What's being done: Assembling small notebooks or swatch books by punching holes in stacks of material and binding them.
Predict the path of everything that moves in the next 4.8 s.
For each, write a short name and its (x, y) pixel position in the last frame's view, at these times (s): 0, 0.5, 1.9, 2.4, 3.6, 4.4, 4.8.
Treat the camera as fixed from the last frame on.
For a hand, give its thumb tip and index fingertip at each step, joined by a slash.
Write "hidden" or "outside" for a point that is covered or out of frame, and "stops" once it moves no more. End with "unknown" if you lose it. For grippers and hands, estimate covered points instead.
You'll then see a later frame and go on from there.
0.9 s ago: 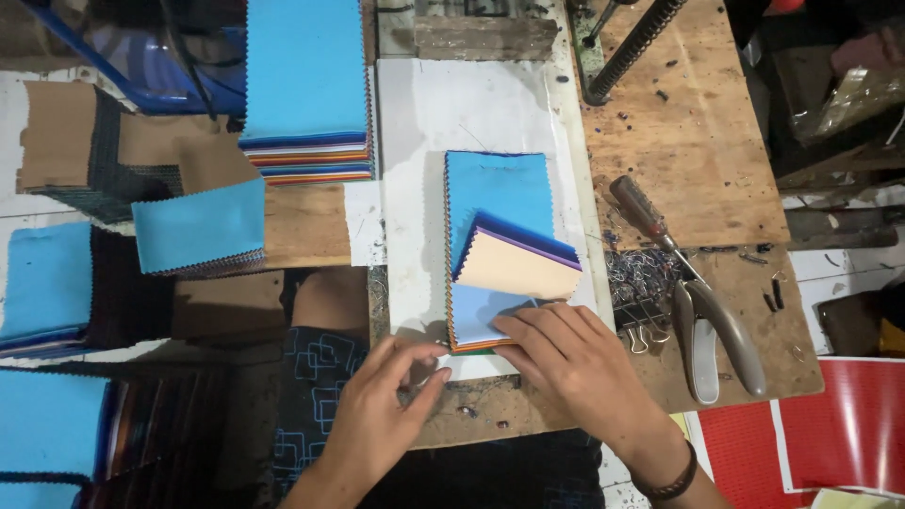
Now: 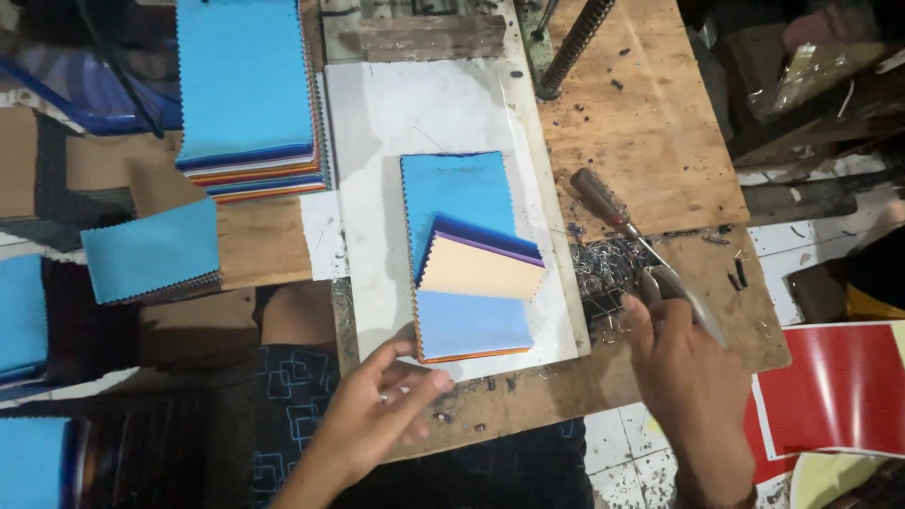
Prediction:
black binder clip: (608, 307) (483, 400) (424, 396) (433, 388) (470, 356) (481, 374) (476, 373)
left hand: (441, 377)/(414, 345) (455, 407)/(416, 350) (439, 346)/(400, 381) (440, 351)/(408, 381) (444, 358)/(415, 386) (442, 312)/(426, 254) (445, 322)/(423, 260)
right hand: (625, 310)/(648, 330) (510, 422)/(509, 451) (436, 418)/(441, 456) (445, 410)/(449, 454) (481, 373)/(449, 420) (564, 309)/(555, 275) (526, 303)/(525, 263)

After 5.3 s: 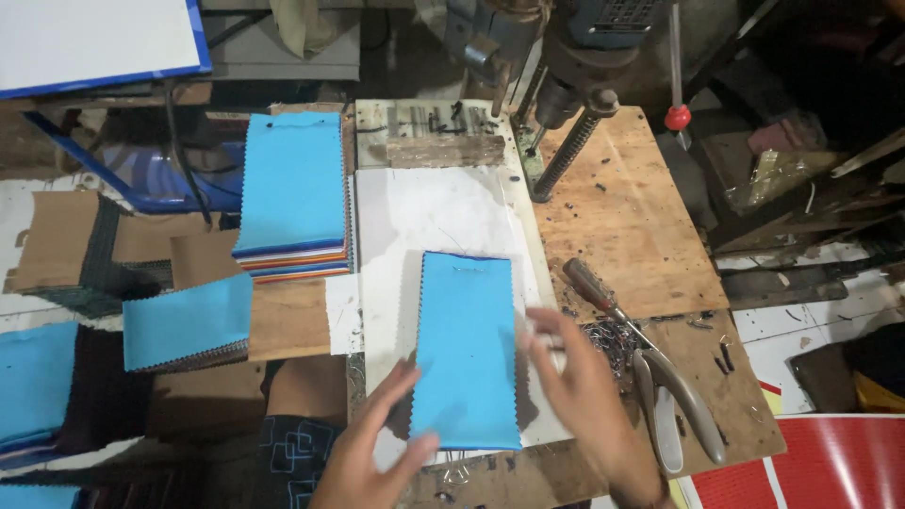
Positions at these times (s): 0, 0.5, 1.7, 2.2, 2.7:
blue-topped fabric swatch stack: (467, 349) (470, 355) (482, 361) (489, 353) (489, 359)
black binder clip: (457, 462) hidden (373, 395) (384, 383) (382, 385)
left hand: (434, 428)/(420, 362) (411, 441)/(422, 387) (421, 449)/(396, 397) (427, 441)/(415, 396) (397, 472)/(349, 434)
right hand: (524, 340)/(524, 308) (482, 270)/(501, 284) (561, 320)/(561, 308) (566, 312)/(564, 301) (601, 381)/(597, 359)

